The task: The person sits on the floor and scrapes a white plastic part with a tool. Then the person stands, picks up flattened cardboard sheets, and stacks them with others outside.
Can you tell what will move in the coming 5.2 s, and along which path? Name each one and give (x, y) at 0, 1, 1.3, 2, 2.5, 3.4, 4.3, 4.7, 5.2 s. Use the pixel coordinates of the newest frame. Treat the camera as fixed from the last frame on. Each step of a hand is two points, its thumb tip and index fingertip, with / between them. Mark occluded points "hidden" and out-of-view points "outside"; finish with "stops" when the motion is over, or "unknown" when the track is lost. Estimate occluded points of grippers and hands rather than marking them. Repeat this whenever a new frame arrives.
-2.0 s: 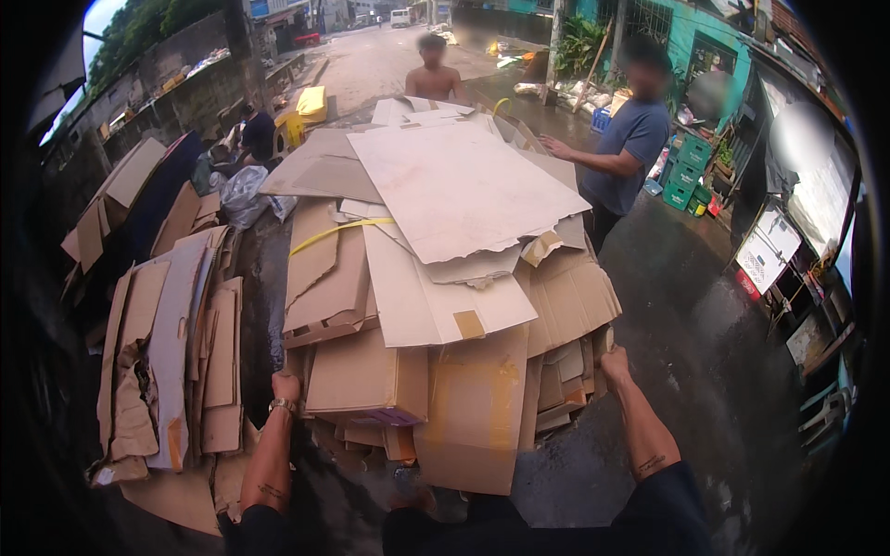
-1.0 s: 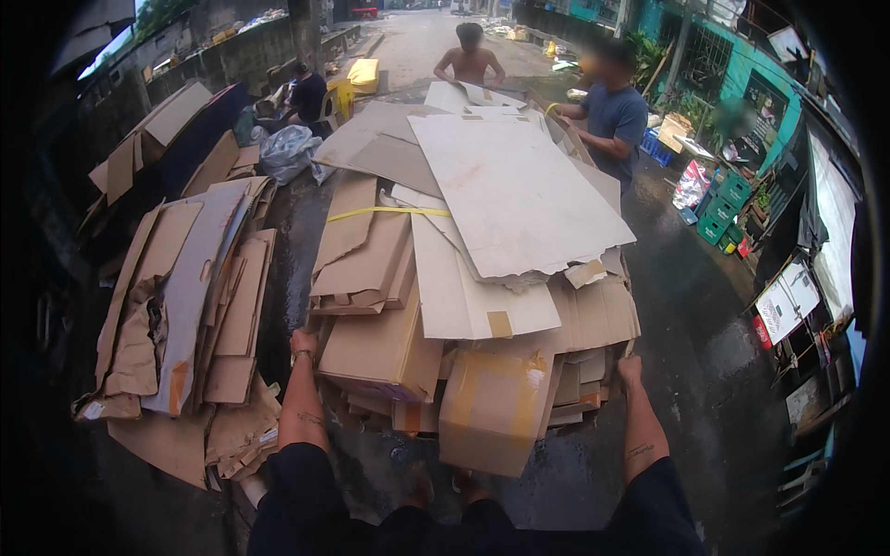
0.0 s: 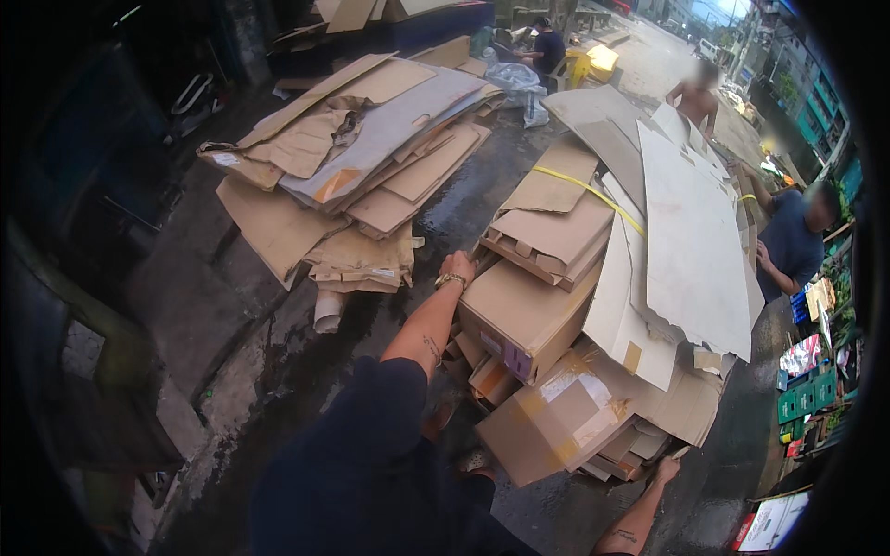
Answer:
large cardboard bundle tied with yellow straps: (619, 278) (595, 335) (575, 362) (547, 420) (531, 444) (519, 510) (506, 461) stops
left hand: (476, 263)/(467, 261) (412, 369)/(416, 363) (407, 382)/(406, 379) (360, 425)/(362, 424) (341, 453)/(351, 453) (325, 529)/(323, 516) (170, 462)/(173, 461) (148, 396)/(151, 396) (134, 306)/(137, 309)
right hand: (669, 458)/(676, 453) (607, 505)/(615, 502) (607, 524)/(614, 520) outside outside outside (312, 541)/(312, 534) (227, 386)/(230, 390) (171, 243)/(176, 245)

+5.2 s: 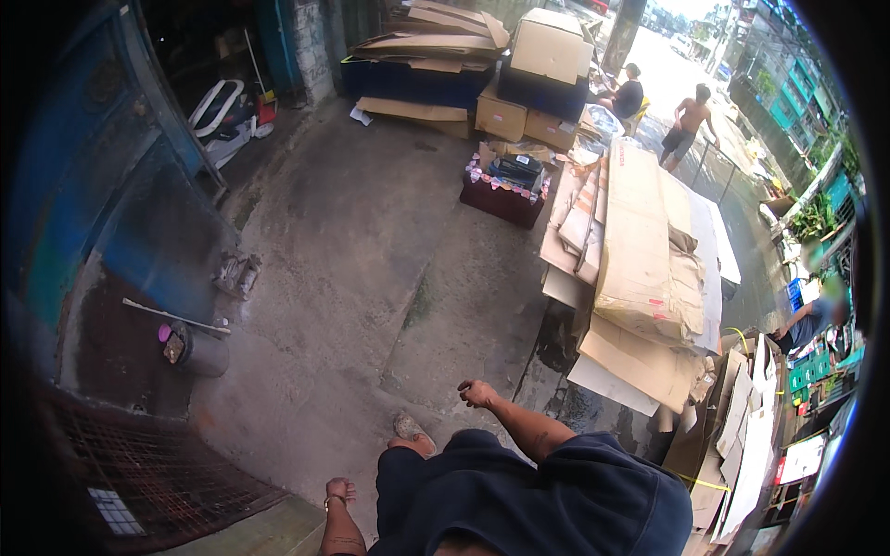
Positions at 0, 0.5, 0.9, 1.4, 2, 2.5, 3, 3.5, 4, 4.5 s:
stack of flattened cardboard with Honda box: (647, 243) (647, 243) (647, 243) (647, 243) (647, 243) (647, 243) (630, 237) (622, 241) (618, 225) (626, 214)
left hand: (346, 481)/(347, 480) (289, 297)/(290, 300) (263, 298)/(263, 302) (300, 192)/(300, 194) (424, 148)/(439, 149) (549, 187)/(562, 194) (560, 192)/(567, 205) (555, 163)/(563, 180) (553, 157)/(562, 172) (542, 152)/(553, 162)
right hand: (462, 395)/(459, 391) (466, 371)/(465, 376) (393, 315)/(396, 321) (348, 302)/(350, 307) (438, 233)/(440, 239) (491, 250)/(496, 254) (525, 237)/(527, 241) (563, 244)/(564, 246) (571, 259)/(572, 264) (612, 249)/(621, 261)

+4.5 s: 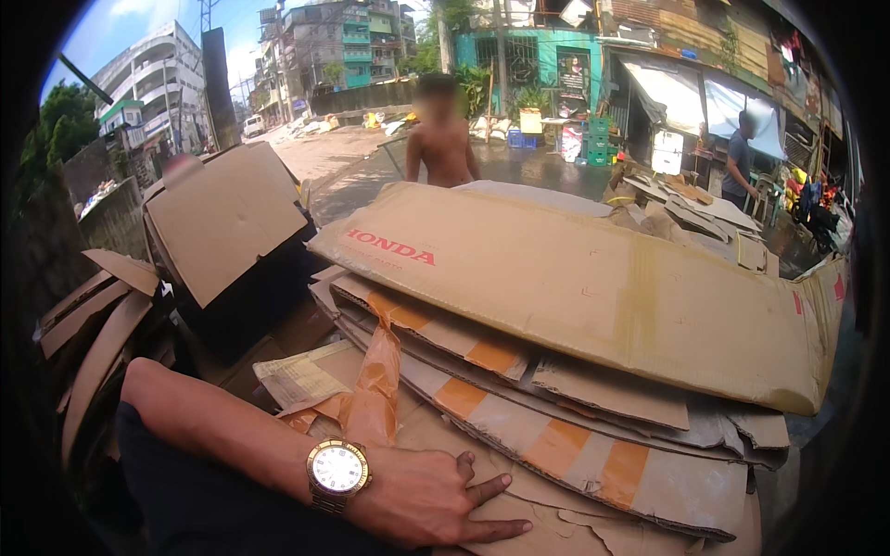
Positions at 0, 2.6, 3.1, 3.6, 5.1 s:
stack of flattened cardboard with Honda box: (570, 313) hidden hidden (77, 329) (34, 317)

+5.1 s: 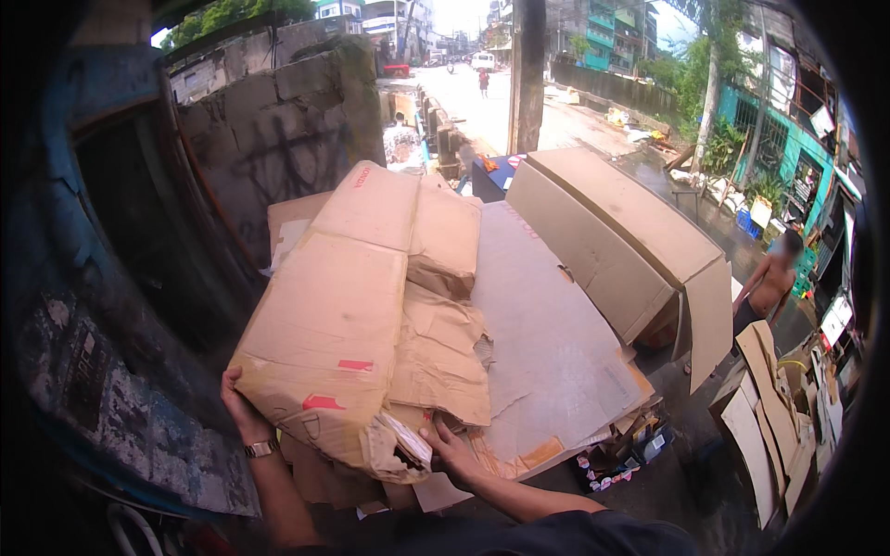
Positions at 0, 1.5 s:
stack of flattened cardboard with Honda box: (424, 320) (644, 410)
left hand: (235, 370)/(248, 355) (656, 547)/(664, 540)
right hand: (422, 432)/(434, 413) outside

